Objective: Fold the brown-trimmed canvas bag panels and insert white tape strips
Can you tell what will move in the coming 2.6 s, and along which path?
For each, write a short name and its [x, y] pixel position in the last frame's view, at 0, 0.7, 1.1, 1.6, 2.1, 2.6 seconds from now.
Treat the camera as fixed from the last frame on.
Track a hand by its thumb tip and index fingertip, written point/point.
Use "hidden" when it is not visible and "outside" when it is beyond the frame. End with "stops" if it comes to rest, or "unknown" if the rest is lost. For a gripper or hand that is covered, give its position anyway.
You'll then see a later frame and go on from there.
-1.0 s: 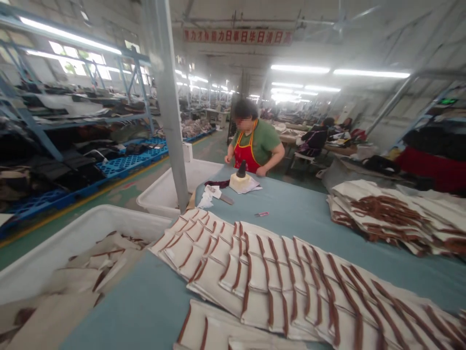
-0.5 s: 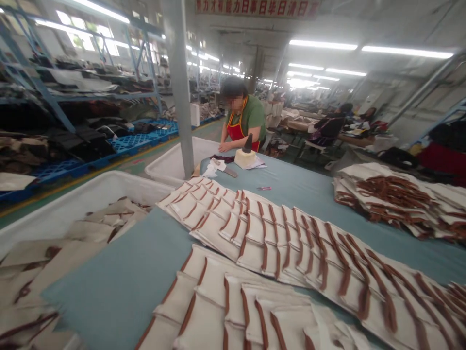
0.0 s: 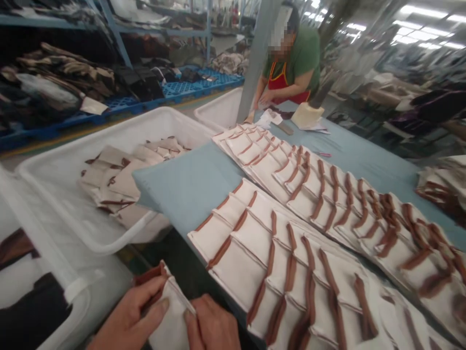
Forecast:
brown-trimmed canvas bag panel: [169, 313] outside hidden hidden hidden hidden
right hand: [186, 314]/[183, 324] outside unknown

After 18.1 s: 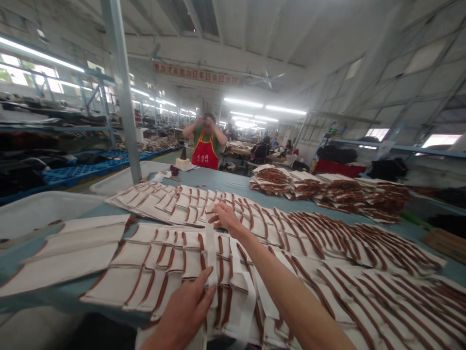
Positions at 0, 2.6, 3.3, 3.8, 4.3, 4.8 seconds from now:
white tape strip: [210, 255] hidden outside outside outside outside
right hand: [207, 205]/[207, 209] outside unknown

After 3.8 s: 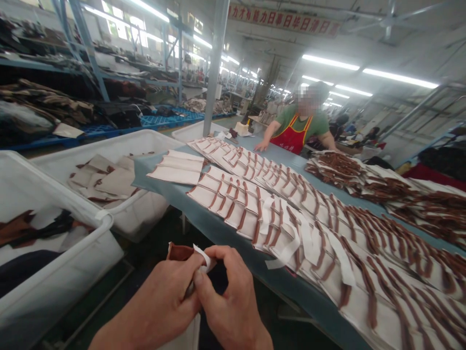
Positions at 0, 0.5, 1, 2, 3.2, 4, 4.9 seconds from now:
brown-trimmed canvas bag panel: [186, 306] [198, 306] [187, 314] [178, 287] [189, 302] [185, 304] [179, 279]
white tape strip: [203, 258] [218, 254] [244, 244] [212, 300] [207, 278] [204, 277] [208, 278]
left hand: [200, 282]/[201, 289] [210, 268]/[215, 280] [190, 242]/[189, 273] [196, 273]/[199, 290] [195, 265]/[190, 298] [191, 266]/[187, 297] [197, 277]/[206, 287]
right hand: [205, 272]/[203, 260] [214, 250]/[212, 254] [241, 240]/[235, 248] [210, 295]/[209, 315] [206, 275]/[209, 295] [202, 272]/[204, 287] [203, 273]/[210, 290]

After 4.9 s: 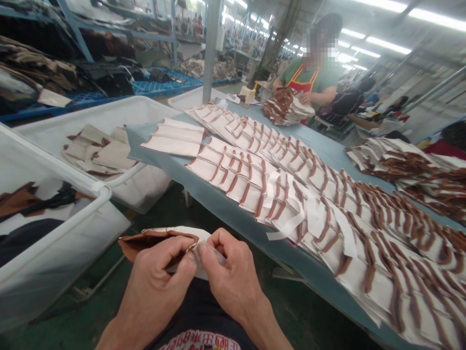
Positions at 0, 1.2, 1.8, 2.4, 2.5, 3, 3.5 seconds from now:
brown-trimmed canvas bag panel: [175, 251] [191, 268] [192, 302] [165, 312] [164, 312] [169, 305] [198, 314]
white tape strip: [206, 250] [185, 287] [179, 309] [159, 312] [155, 313] [173, 309] [206, 323]
left hand: [193, 249]/[204, 259] [178, 259]/[177, 264] [183, 277]/[169, 296] [172, 267]/[151, 292] [170, 262]/[156, 286] [193, 250]/[180, 271] [205, 270]/[199, 289]

